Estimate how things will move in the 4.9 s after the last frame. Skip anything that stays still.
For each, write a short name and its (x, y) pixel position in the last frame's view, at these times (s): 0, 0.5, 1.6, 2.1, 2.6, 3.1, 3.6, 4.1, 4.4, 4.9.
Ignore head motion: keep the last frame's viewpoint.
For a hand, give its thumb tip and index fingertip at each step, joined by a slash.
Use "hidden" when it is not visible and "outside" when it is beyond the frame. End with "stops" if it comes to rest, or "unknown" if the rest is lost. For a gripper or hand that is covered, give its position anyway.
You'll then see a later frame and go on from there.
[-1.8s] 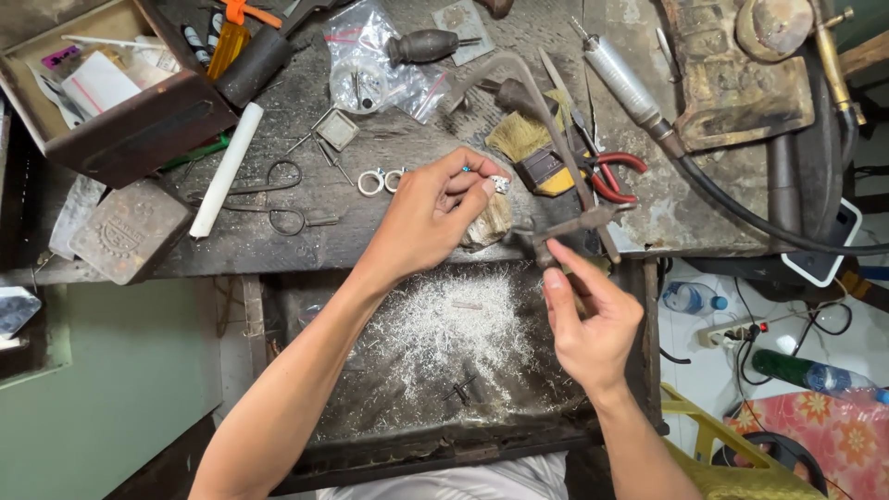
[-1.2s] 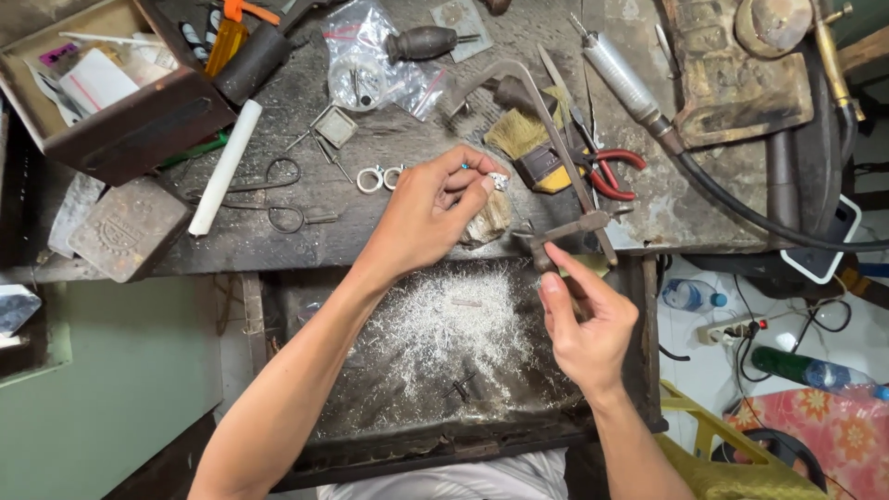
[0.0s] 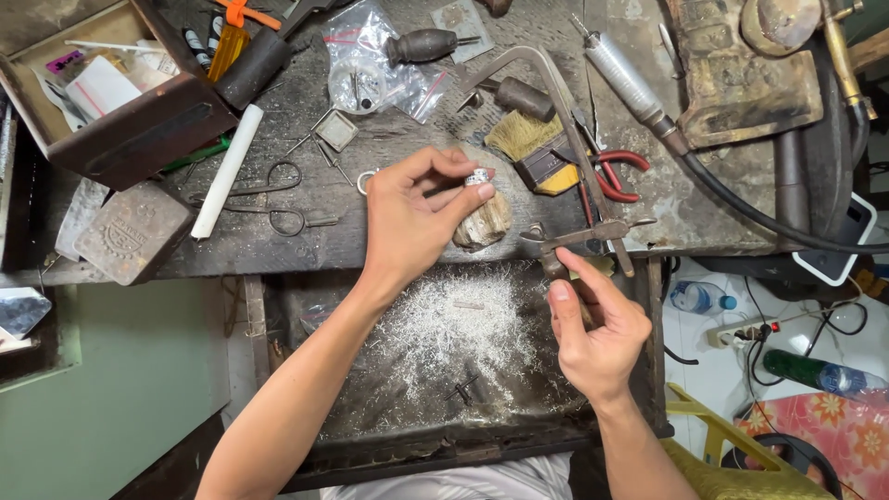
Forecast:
jeweler's saw with wooden handle: (586, 167) (571, 172) (582, 183) (576, 169) (580, 175) (581, 181) (575, 162) (582, 188) (581, 195) (569, 160)
silver ring: (479, 178) (494, 184) stops
left hand: (487, 193)/(476, 165) (485, 189)/(493, 175) (483, 191)/(499, 179) (485, 191)/(497, 181) (485, 191)/(498, 181) (484, 184)/(495, 175) (484, 189)/(497, 181) (485, 185)/(497, 176) (488, 187)/(492, 186) (488, 191)/(497, 185)
right hand: (560, 285)/(559, 258) (555, 281)/(554, 257) (553, 300)/(555, 270) (550, 286)/(550, 258) (553, 289)/(551, 265) (556, 293)/(559, 270) (552, 276)/(553, 253) (555, 299)/(559, 275) (557, 308)/(567, 280) (544, 277)/(547, 250)

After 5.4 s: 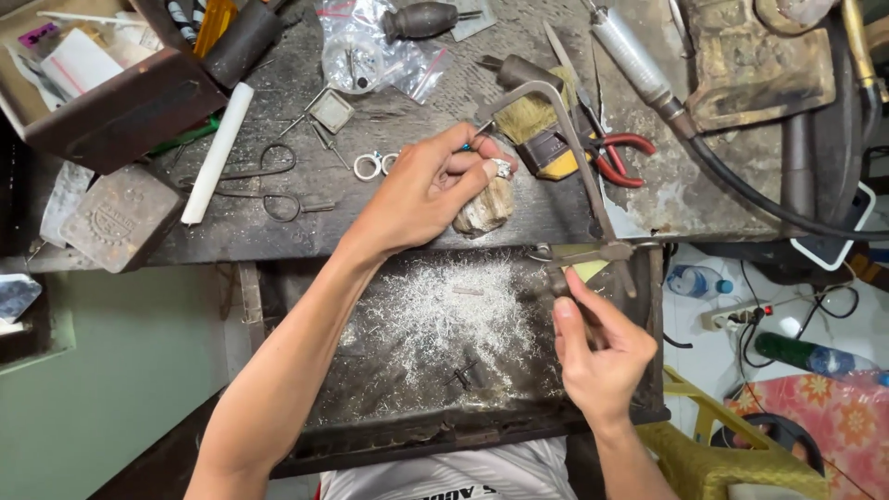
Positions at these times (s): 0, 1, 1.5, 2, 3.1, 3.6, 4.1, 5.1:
jeweler's saw with wooden handle: (590, 187) (585, 180) (584, 165) (576, 157) (582, 172) (581, 165) (585, 175) (586, 175)
right hand: (561, 304)/(566, 279) (550, 296)/(556, 271) (551, 280)/(555, 255) (543, 275)/(546, 250) (547, 290)/(550, 265) (554, 282)/(554, 259) (552, 293)/(555, 271) (559, 294)/(563, 267)

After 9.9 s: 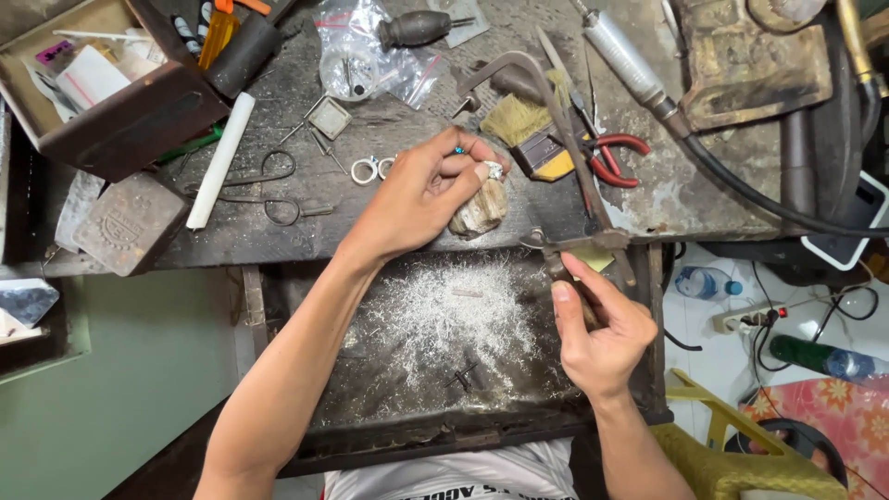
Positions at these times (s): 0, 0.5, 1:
silver ring: (493, 169) (458, 165) (420, 189)
left hand: (482, 178)/(493, 165) (463, 177)/(460, 133) (472, 260)/(463, 240)
right hand: (563, 285)/(566, 257) (555, 308)/(585, 249) (555, 308)/(577, 260)

